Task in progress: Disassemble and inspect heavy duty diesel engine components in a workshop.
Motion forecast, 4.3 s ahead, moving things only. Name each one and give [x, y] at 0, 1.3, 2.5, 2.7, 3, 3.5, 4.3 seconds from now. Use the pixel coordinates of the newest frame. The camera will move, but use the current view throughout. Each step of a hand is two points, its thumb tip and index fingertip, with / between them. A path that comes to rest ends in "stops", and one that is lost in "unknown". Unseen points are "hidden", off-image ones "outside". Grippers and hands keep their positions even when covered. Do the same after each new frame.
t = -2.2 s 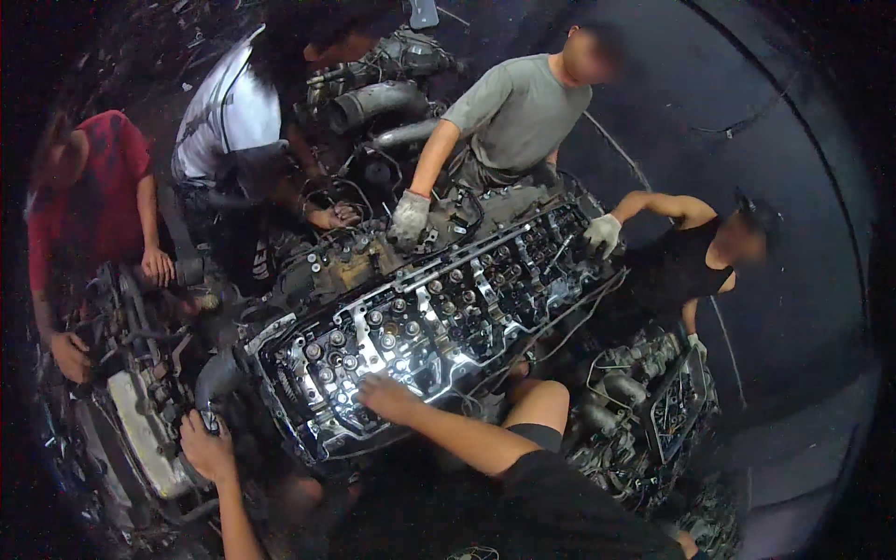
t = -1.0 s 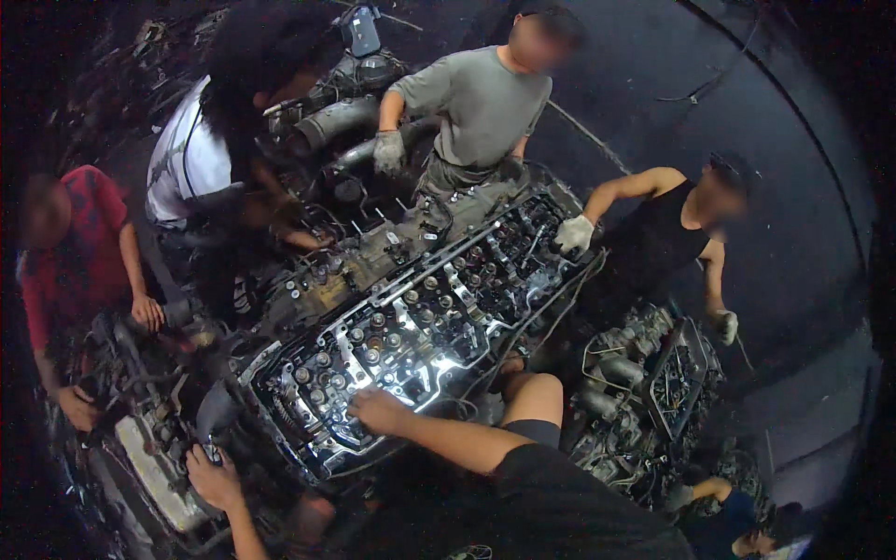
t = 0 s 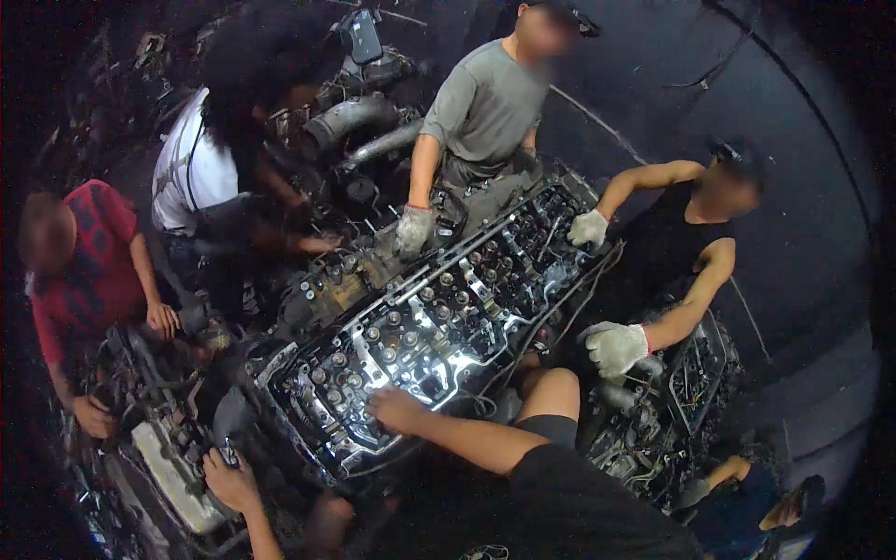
left hand: [232, 457]/[211, 453] [228, 453]/[205, 447] [250, 448]/[231, 449] [248, 448]/[229, 450] [250, 449]/[233, 452] [252, 455]/[232, 453] [232, 458]/[209, 453]
right hand: [381, 417]/[375, 411] [419, 446]/[422, 435] [390, 412]/[378, 402] [389, 411]/[375, 403] [393, 413]/[382, 404] [389, 415]/[379, 406] [441, 424]/[439, 409]

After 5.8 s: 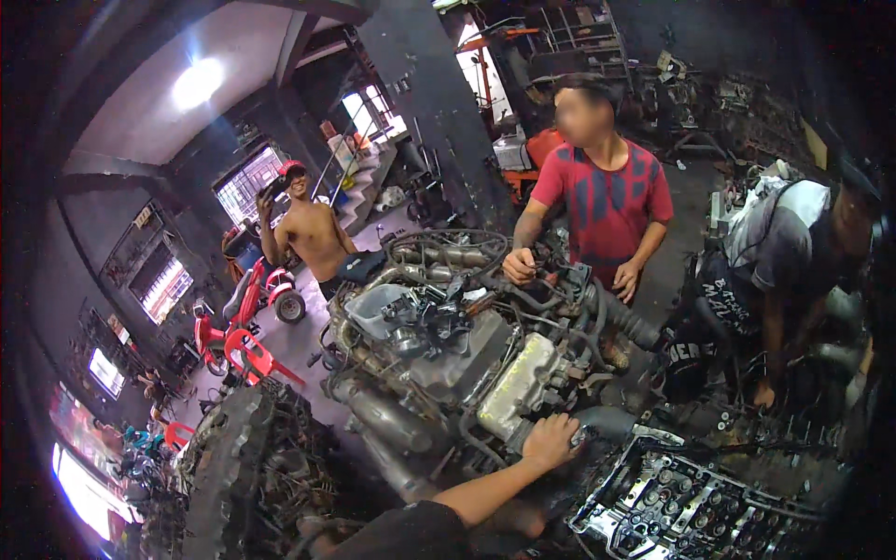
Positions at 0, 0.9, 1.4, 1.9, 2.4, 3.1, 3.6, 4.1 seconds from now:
small shiny metal engine part: [577, 435] [542, 420] [535, 415] [535, 415] [530, 418] [543, 422] [552, 426] [576, 436]
left hand: [578, 445]/[573, 425] [543, 421]/[540, 397] [538, 418]/[533, 396] [533, 418]/[531, 396] [533, 419]/[529, 396] [522, 420]/[517, 396] [547, 426]/[549, 405] [573, 439]/[566, 429]

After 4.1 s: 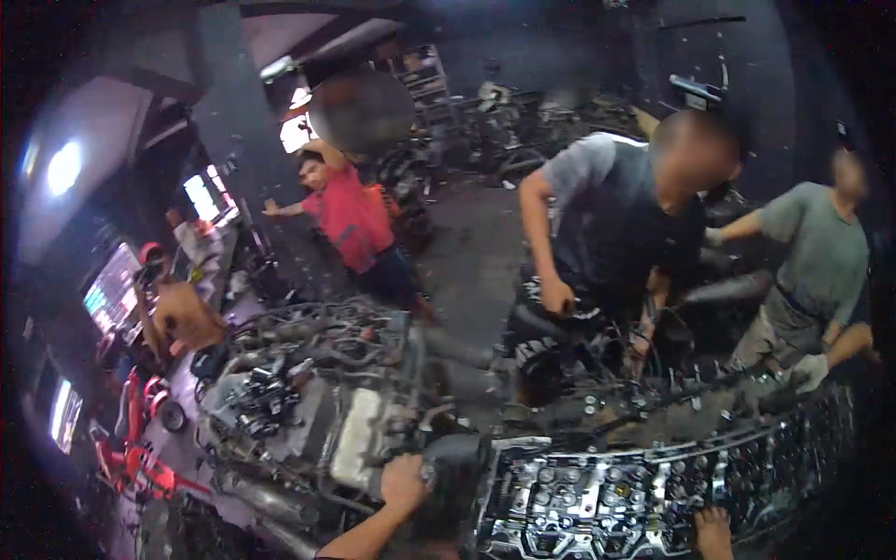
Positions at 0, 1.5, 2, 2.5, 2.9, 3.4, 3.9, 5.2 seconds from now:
small shiny metal engine part: [427, 473] [393, 475] stops
left hand: [426, 477]/[414, 470] [396, 474]/[382, 456] stops

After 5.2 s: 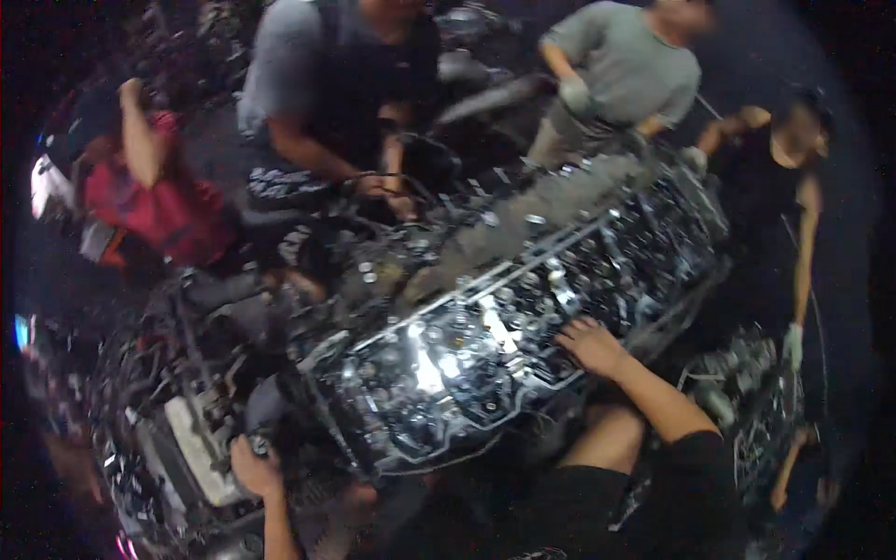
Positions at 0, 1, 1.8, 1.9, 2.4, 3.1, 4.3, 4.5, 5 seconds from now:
left hand: [263, 447]/[239, 439] [271, 446]/[257, 442] unknown
right hand: [573, 350]/[560, 339] [580, 353]/[568, 341] [559, 330]/[553, 319] [551, 330]/[544, 317] [553, 336]/[548, 321] [548, 321]/[547, 319] [562, 338]/[559, 324] [554, 337]/[544, 320] [558, 330]/[550, 317]

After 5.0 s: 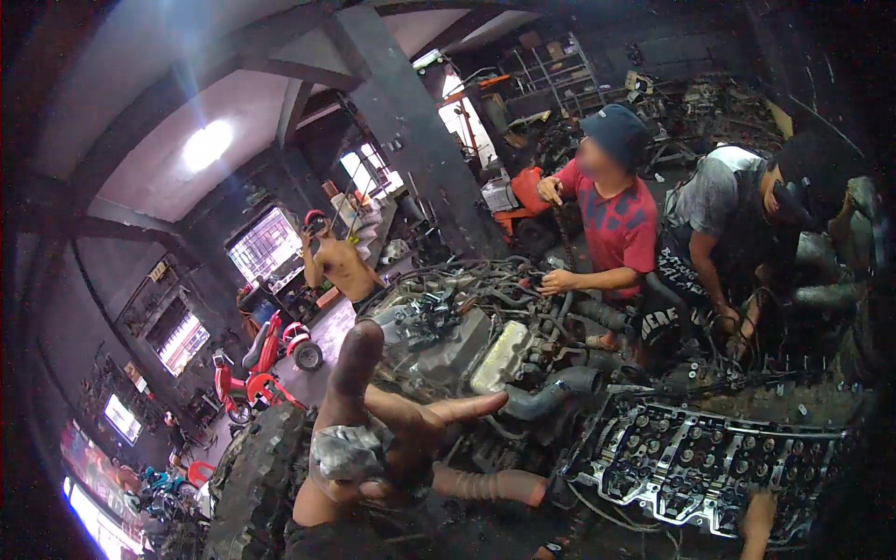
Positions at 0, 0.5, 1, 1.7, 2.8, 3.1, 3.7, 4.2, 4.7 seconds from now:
small shiny metal engine part: [347, 454] [594, 546] [649, 517] [652, 478] hidden hidden hidden hidden hidden
long steel rod: hidden [789, 433] [789, 433] [789, 433] [789, 433] [789, 433] [805, 435] [795, 436] [628, 521]
left hand: [358, 343]/[453, 348] [602, 540]/[609, 532] [641, 536]/[674, 510] [660, 470]/[687, 442] [589, 514]/[602, 507] [599, 493]/[608, 484] [741, 442]/[755, 427] [747, 448]/[748, 438] [615, 476]/[631, 466]
right hand: [749, 515]/[754, 501] [777, 545]/[790, 537] outside [640, 495]/[662, 478] unknown

